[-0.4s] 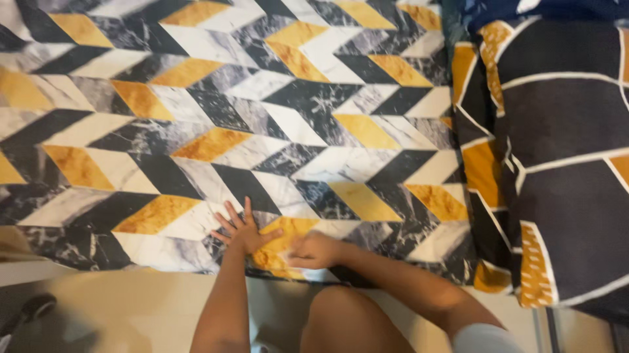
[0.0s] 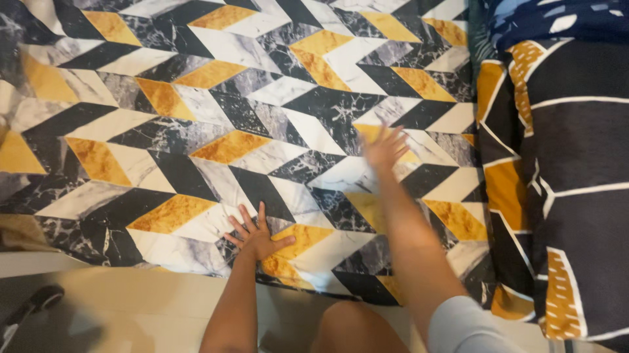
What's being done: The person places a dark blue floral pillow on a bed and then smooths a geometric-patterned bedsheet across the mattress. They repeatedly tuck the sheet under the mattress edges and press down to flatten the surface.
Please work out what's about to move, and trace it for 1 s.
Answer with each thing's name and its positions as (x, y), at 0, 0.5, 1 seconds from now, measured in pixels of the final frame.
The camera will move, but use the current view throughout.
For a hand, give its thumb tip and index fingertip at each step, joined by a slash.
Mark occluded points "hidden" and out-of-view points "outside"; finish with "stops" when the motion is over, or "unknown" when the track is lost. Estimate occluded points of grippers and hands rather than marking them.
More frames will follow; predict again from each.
right hand: (353, 140)/(377, 121) (307, 153)/(310, 125) (278, 211)/(268, 180)

